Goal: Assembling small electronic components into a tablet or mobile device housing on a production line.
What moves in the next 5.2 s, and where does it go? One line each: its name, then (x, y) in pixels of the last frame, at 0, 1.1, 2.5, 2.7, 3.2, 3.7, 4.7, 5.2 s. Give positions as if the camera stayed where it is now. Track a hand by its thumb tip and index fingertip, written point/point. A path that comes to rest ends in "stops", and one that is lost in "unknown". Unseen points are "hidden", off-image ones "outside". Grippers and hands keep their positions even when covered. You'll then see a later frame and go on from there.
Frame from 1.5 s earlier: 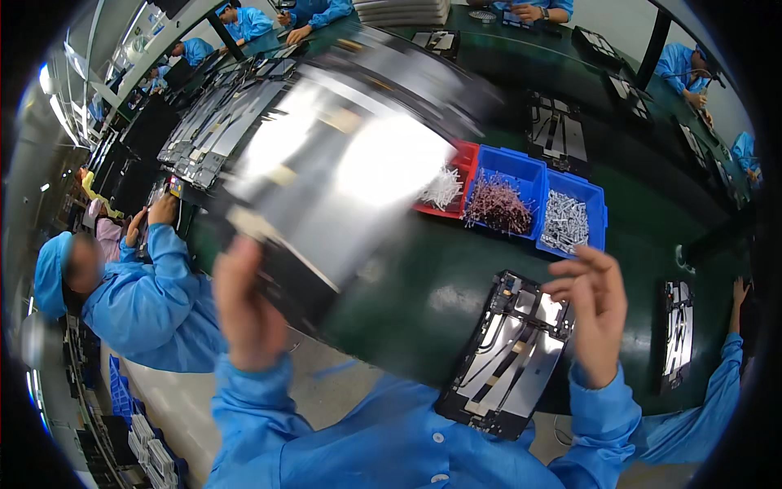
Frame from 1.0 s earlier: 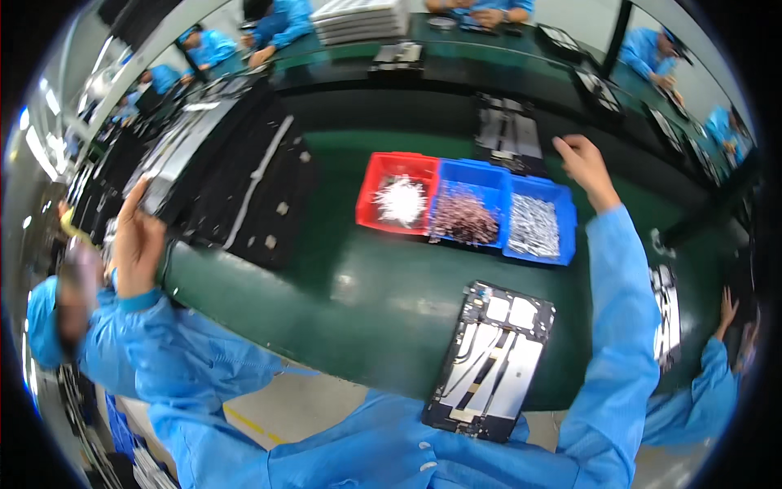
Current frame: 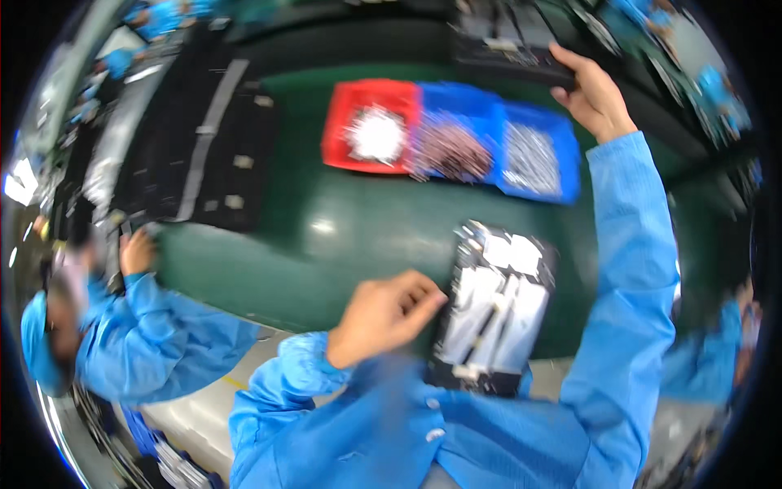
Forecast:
tablet housing with silver backplate: (503, 31) (527, 310) (495, 306) stops
small black part with pink tab: hidden hidden hidden (455, 145) (492, 247) (476, 268) (455, 258) (454, 259)
left hand: (439, 298)/(430, 295) (485, 343)/(472, 278) (451, 161)/(450, 150) (451, 152)/(449, 144) (484, 243)/(488, 234) (454, 270)/(464, 260) (444, 257)/(441, 255) (443, 258)/(438, 256)
right hand: (556, 47)/(552, 51) (543, 384)/(566, 339) (582, 293)/(567, 293) (584, 295)/(567, 294) (542, 298)/(560, 266) (492, 281)/(495, 275) (476, 267)/(476, 259) (473, 271)/(481, 265)

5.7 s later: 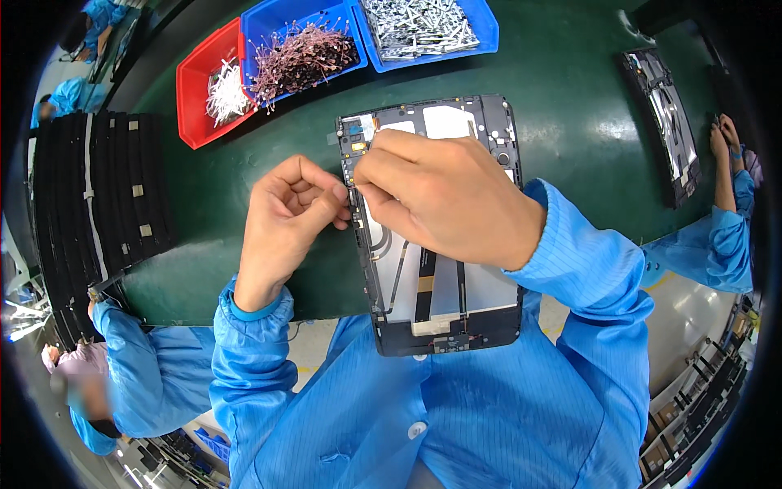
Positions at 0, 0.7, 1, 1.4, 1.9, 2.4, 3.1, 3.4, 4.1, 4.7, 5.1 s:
tablet housing with silver backplate: (435, 227) (435, 227) (435, 227) (435, 227) (435, 227) (435, 227) (411, 236) (383, 250) (338, 59) (338, 57) (364, 54)
silver button strip: hidden hidden hidden hidden (371, 171) (410, 167) (493, 152) (501, 88) outside outside (448, 451)
left hand: (342, 190)/(335, 189) (353, 185)/(341, 181) (363, 185)/(349, 183) (330, 182)/(324, 186) (342, 160)/(349, 151) (282, 116)/(299, 128) (349, 222)/(337, 236) (350, 237)/(357, 214) (389, 164)/(321, 55) (390, 166)/(320, 59) (402, 169)/(378, 156)
right hand: (381, 196)/(384, 186) (391, 191)/(396, 181) (408, 37)/(411, 31) (424, 22)/(424, 18) (397, 179)/(404, 173) (414, 167)/(416, 159) (501, 156)/(504, 148) (524, 91)/(516, 89) outside/(553, 477) outside/(515, 477) (489, 455)/(537, 400)

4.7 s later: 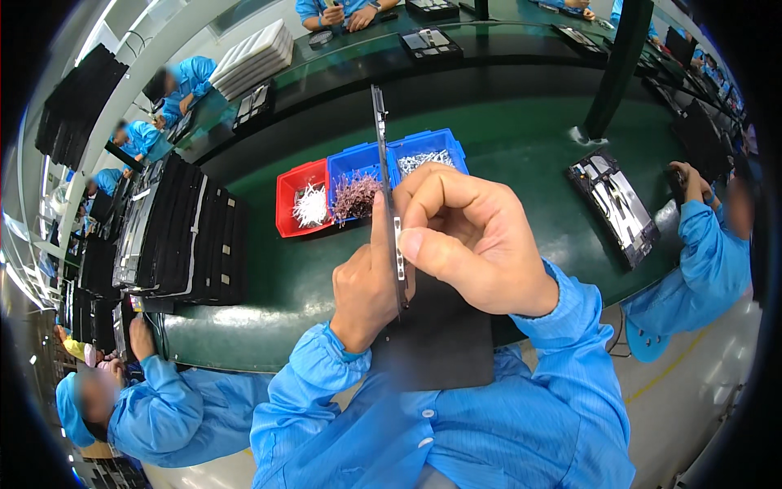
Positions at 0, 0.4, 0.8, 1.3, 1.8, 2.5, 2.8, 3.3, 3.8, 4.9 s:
tablet housing with silver backplate: hidden hidden hidden hidden hidden hidden (388, 270) (432, 308) stops
tablet housing with silver backplate: (389, 202) (398, 201) (400, 202) (416, 211) (368, 213) (441, 307) (454, 304) (563, 264) (560, 261) (520, 187)
black foam pad: (440, 330) (440, 330) (440, 330) (440, 330) (440, 330) (476, 306) (488, 298) (505, 286) (506, 274) hidden
silver button strip: (398, 248) (407, 252) (409, 252) (426, 258) hidden hidden hidden hidden hidden hidden
left hand: (408, 258)/(381, 201) (414, 261)/(402, 252) (413, 259)/(402, 252) (410, 255)/(394, 204) (403, 278)/(408, 272) (399, 328)/(383, 294) (409, 332)/(393, 297) (390, 298)/(385, 287) (386, 307)/(378, 292) (358, 232)/(354, 221)
right hand: (406, 247)/(412, 238) (414, 251)/(419, 240) (416, 241)/(415, 229) (429, 241)/(423, 208) (529, 216)/(525, 167) (490, 315)/(493, 284) (507, 314)/(510, 283) (594, 276)/(600, 256) (591, 267)/(596, 248) (552, 180)/(555, 164)

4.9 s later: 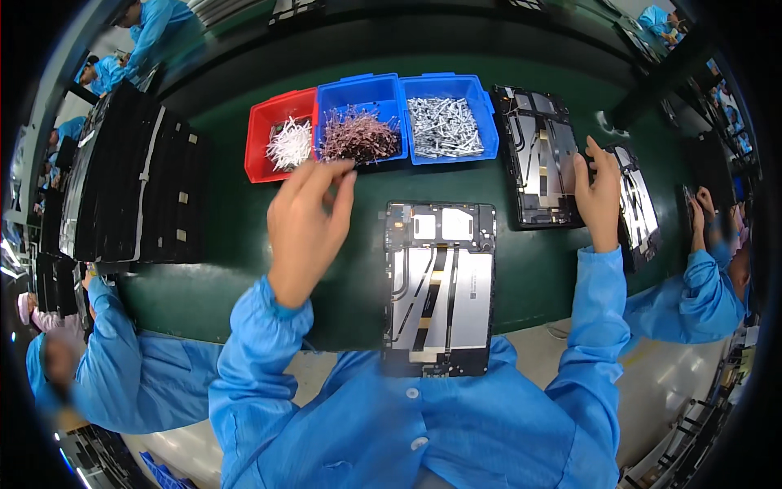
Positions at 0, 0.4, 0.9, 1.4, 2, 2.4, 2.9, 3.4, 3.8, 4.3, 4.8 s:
tablet housing with silver backplate: (439, 289) (439, 289) (439, 289) (439, 289) (439, 289) (439, 289) (439, 289) (439, 289) (442, 297) (367, 240) (381, 220)
black foam pad: hidden hidden hidden hidden hidden hidden hidden hidden hidden (302, 203) (351, 217)
silver button strip: hidden hidden (442, 113) (416, 213) (416, 197) (417, 198) (411, 226) (462, 218) (470, 242) (496, 246) (396, 298)
left hand: (352, 183)/(349, 169) (401, 171)/(401, 167) (397, 197)/(396, 191) (406, 208)/(411, 199) (403, 207)/(405, 199) (411, 216)/(413, 209) (395, 213)/(401, 221) (292, 172)/(288, 162) (399, 295)/(389, 268) (371, 291)/(362, 275) (384, 274)/(377, 265)
right hand: (579, 160)/(583, 143) (466, 145)/(465, 138) (448, 119)/(448, 113) (421, 214)/(410, 180) (422, 206)/(418, 199) (427, 205)/(423, 201) (421, 231)/(424, 224) (470, 219)/(466, 218) (471, 244)/(475, 241) (504, 246)/(503, 242) (411, 301)/(413, 292)

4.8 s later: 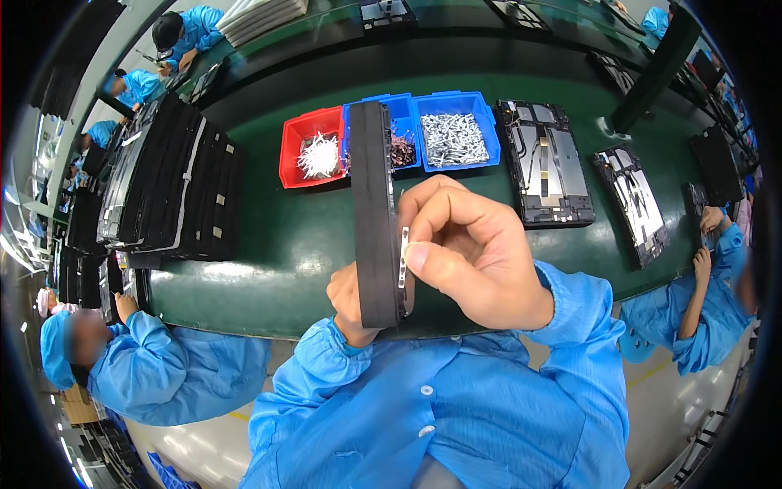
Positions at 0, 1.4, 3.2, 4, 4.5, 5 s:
tablet housing with silver backplate: (397, 214) (411, 217) (552, 160) stops
tablet housing with silver backplate: (613, 73) (613, 73) (613, 73) (566, 62) (558, 151) (530, 254)
black foam pad: (373, 215) (389, 223) (511, 160) (512, 160) hidden hidden
silver button strip: (403, 257) (415, 267) hidden hidden hidden hidden
left hand: (401, 266)/(395, 256) (404, 272)/(392, 241) (540, 228)/(511, 172) (536, 240)/(512, 185) (545, 224)/(497, 165) (378, 175)/(373, 163)
right hand: (415, 258)/(417, 253) (419, 249)/(421, 240) (592, 171)/(589, 162) (588, 83)/(589, 94) (590, 48)/(594, 57) (604, 314)/(610, 284)

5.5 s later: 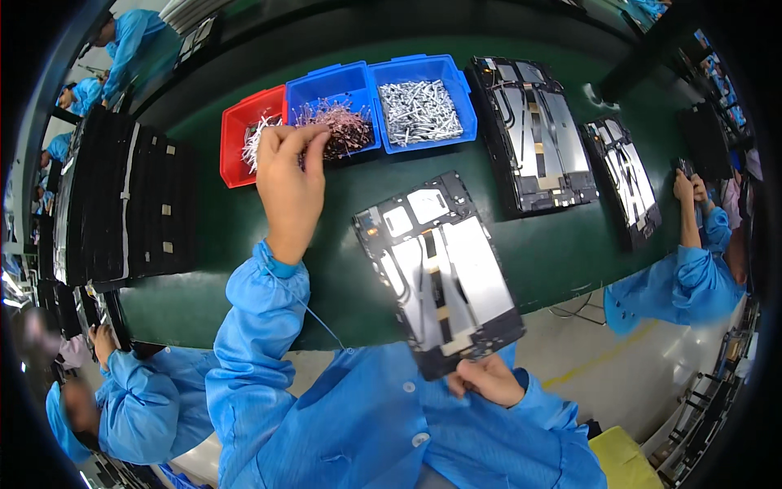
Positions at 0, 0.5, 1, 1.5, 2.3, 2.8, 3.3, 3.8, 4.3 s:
tablet housing with silver backplate: (437, 275) (429, 278) (417, 286) stops
small black part with pink tab: (328, 130) (306, 171) (366, 262) (373, 272) (368, 252) stops
left hand: (323, 138)/(319, 132) (306, 186)/(306, 181) (361, 267)/(362, 257) (363, 277)/(359, 266) (351, 255)/(350, 252) stops
right hand: (470, 360)/(459, 362) (483, 269)/(491, 234) (459, 258)/(475, 219) (385, 283)/(383, 271) (380, 259)/(380, 254) (376, 267)/(384, 260) (376, 265)/(379, 259) (380, 269)/(383, 261) (384, 263)/(386, 260)

